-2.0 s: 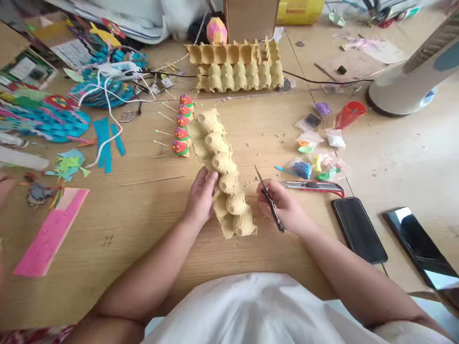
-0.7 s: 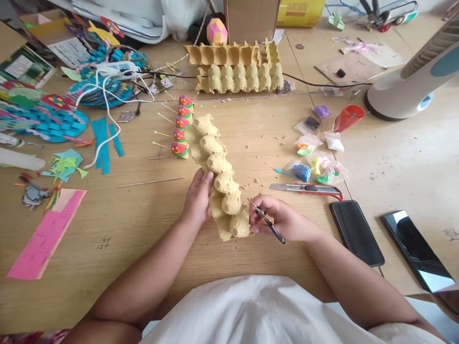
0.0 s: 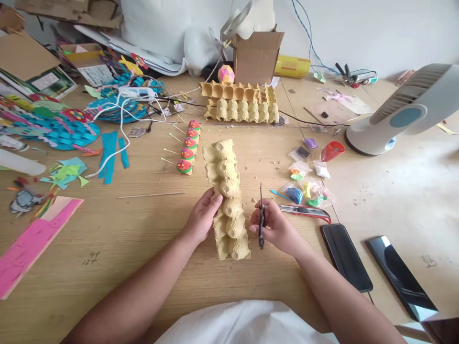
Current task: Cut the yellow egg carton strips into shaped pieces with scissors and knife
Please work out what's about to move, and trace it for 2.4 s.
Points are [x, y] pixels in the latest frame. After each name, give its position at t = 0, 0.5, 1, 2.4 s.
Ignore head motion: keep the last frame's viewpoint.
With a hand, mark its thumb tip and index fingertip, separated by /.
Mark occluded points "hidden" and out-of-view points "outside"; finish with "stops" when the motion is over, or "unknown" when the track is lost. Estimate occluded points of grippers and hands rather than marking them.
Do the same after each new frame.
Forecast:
yellow egg carton strip: [227, 200] [227, 211] stops
left hand: [221, 195]/[225, 187] [224, 199]/[226, 194] [227, 202]/[228, 193] [228, 203]/[228, 193]
right hand: [249, 229]/[256, 209] [253, 218]/[254, 219] [248, 225]/[252, 225] [245, 224]/[252, 224]

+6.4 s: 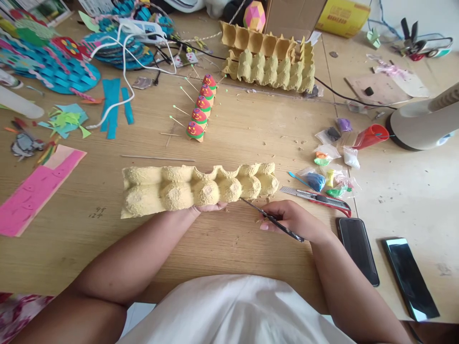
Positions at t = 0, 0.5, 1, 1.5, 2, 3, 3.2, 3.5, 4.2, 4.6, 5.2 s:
yellow egg carton strip: [202, 188] [216, 189] [231, 189] [231, 184] [234, 196] [240, 202] stops
black-handled scissors: [272, 219] [273, 215] [287, 196] [271, 195] [271, 193] [272, 191] [273, 191] [273, 189] [274, 188] [280, 187] [275, 188]
right hand: [260, 228]/[268, 228] [261, 224]/[270, 222] [275, 195]/[272, 191] [268, 203]/[270, 185] [267, 202]/[268, 184] [267, 198]/[271, 182] [267, 198]/[270, 182] [267, 195]/[270, 180] [267, 192]/[272, 179] stops

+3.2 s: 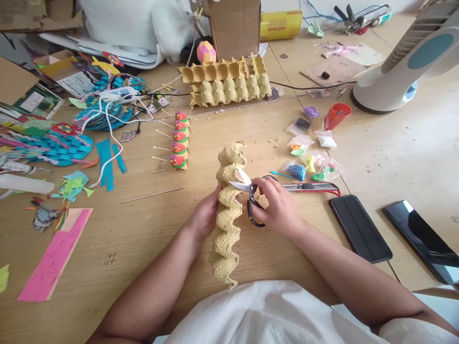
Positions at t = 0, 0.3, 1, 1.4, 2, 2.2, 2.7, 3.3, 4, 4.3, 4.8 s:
right hand: [252, 201]/[250, 186] [253, 198]/[251, 184] [252, 196]/[253, 183] [254, 195]/[256, 182] [252, 196]/[255, 181] [254, 196]/[255, 180] [256, 195]/[257, 180] [256, 194]/[257, 183] stops

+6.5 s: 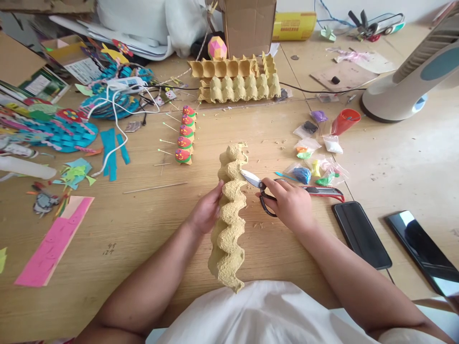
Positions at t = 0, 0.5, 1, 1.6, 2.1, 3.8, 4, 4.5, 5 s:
yellow egg carton strip: [229, 212] [231, 210] [232, 209] [238, 206] [240, 208] hidden [240, 207] stops
black-handled scissors: [264, 189] [266, 187] [265, 189] [263, 188] [265, 188] [259, 199] stops
right hand: [260, 193]/[263, 182] [262, 190]/[264, 184] [262, 193]/[264, 183] [261, 190]/[262, 180] [260, 191]/[263, 183] [256, 206]/[254, 191] stops

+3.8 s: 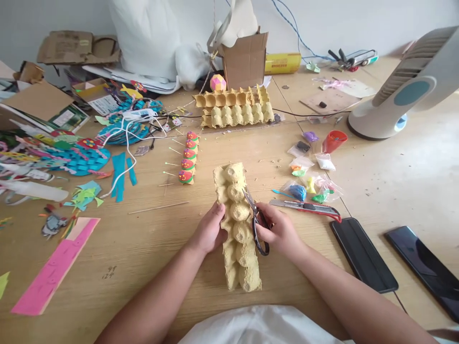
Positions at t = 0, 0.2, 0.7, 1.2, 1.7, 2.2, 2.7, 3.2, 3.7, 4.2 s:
yellow egg carton strip: hidden [238, 226] [237, 226] [238, 226] [240, 227] [240, 227] [238, 225] [230, 235] [231, 235] [235, 236]
black-handled scissors: [256, 218] [256, 218] [257, 217] [257, 217] [261, 220] [261, 220] [261, 217] [262, 212] [259, 210] [260, 208]
right hand: [253, 225]/[251, 210] [253, 224]/[253, 210] [252, 224]/[252, 211] [253, 224]/[252, 212] [251, 224]/[253, 216] [256, 223]/[255, 219] [254, 216]/[257, 217] [258, 216]/[258, 207] [255, 212]/[257, 203] [258, 210]/[260, 205]

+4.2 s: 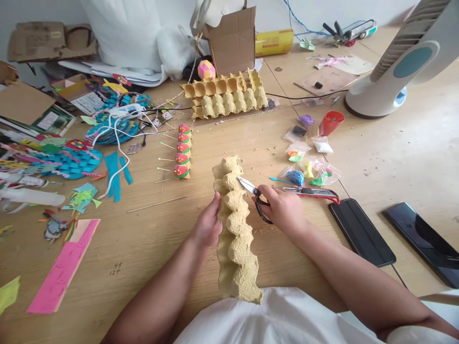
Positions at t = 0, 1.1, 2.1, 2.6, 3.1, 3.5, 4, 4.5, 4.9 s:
yellow egg carton strip: [235, 225] [235, 222] hidden hidden [229, 218] [226, 218] [223, 220] [222, 221] [224, 224]
right hand: [256, 199]/[259, 194] [253, 201]/[255, 192] [255, 202]/[257, 192] [260, 201]/[259, 191] [261, 201]/[258, 192] [258, 202]/[257, 191] [255, 206]/[254, 195] [253, 208]/[252, 197] [253, 203]/[255, 192]

